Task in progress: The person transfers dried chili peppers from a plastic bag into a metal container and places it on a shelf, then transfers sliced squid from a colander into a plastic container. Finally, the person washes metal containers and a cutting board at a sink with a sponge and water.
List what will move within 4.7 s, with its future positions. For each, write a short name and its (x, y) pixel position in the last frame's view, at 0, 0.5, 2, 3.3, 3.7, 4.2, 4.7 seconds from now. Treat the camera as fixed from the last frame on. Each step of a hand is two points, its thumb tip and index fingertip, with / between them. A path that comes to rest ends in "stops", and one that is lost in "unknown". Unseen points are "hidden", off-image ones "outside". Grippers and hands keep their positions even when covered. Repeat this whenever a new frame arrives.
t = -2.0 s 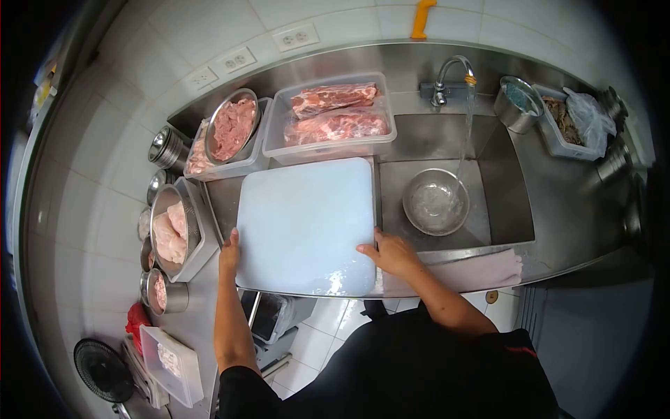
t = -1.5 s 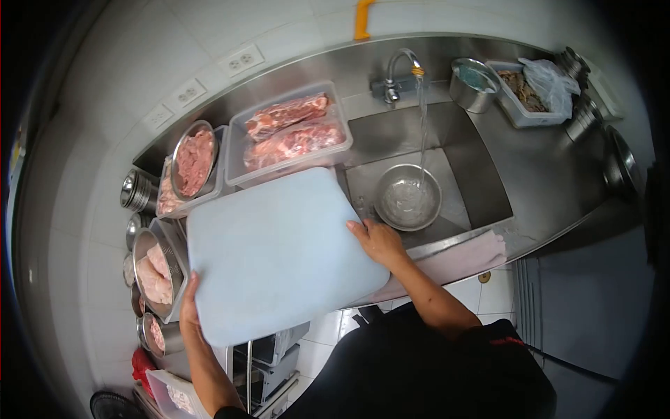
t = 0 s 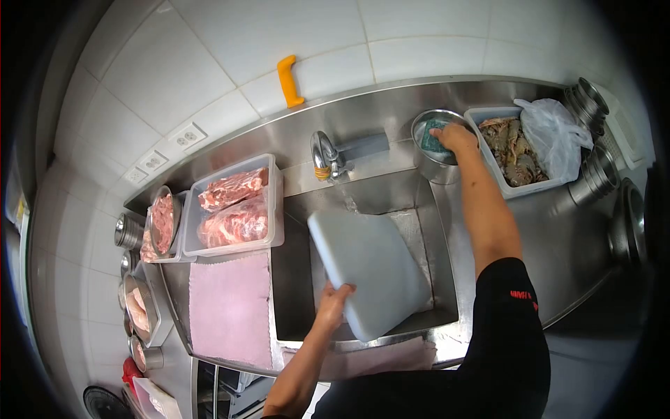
pale blue cutting board: (370, 272) (381, 259) (369, 248) (364, 257) stops
green and white sponge: (434, 136) (380, 181) (388, 261) (346, 211) (333, 217) (408, 240) (379, 271)
left hand: (351, 289)/(349, 277) (352, 259)/(354, 256) (353, 249)/(349, 245) (333, 255)/(338, 252) (333, 258)/(338, 255) (343, 257)/(340, 252) (345, 254)/(339, 245)
right hand: (433, 132)/(447, 131) (382, 185)/(384, 165) (385, 265)/(390, 255) (346, 226)/(338, 210) (342, 226)/(332, 212) (406, 241)/(404, 233) (380, 285)/(376, 264)

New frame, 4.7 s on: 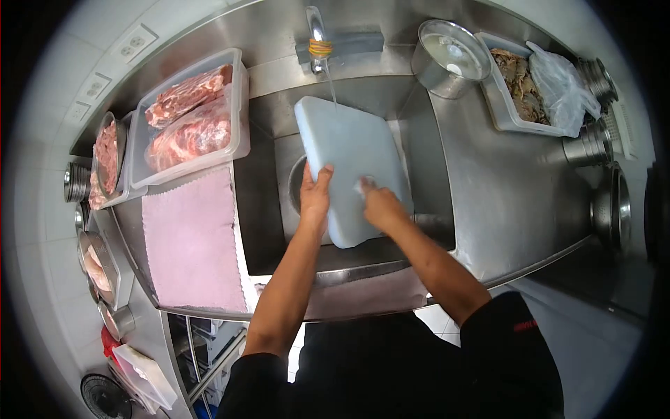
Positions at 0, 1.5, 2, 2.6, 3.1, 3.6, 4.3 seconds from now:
pale blue cutting board: (354, 170) (353, 164) (355, 162) (357, 163) (364, 159) (370, 158) (360, 175)
green and white sponge: (363, 186) (351, 180) (348, 159) (455, 53) stops
chrome faucet handle: (320, 66) (320, 66) (320, 66) (335, 67) (317, 64) stops
left hand: (330, 163)/(319, 154) (330, 172)/(314, 156) (333, 163)/(316, 150) (312, 156)/(310, 154) (320, 151)/(322, 151) (322, 149)/(333, 151) (313, 172)/(341, 175)
right hand: (368, 204)/(362, 178) (362, 186)/(360, 166) (360, 164)/(354, 148) (338, 66)/(340, 56) (319, 128)/(326, 109) (339, 179)/(344, 152) (358, 176)/(356, 156)

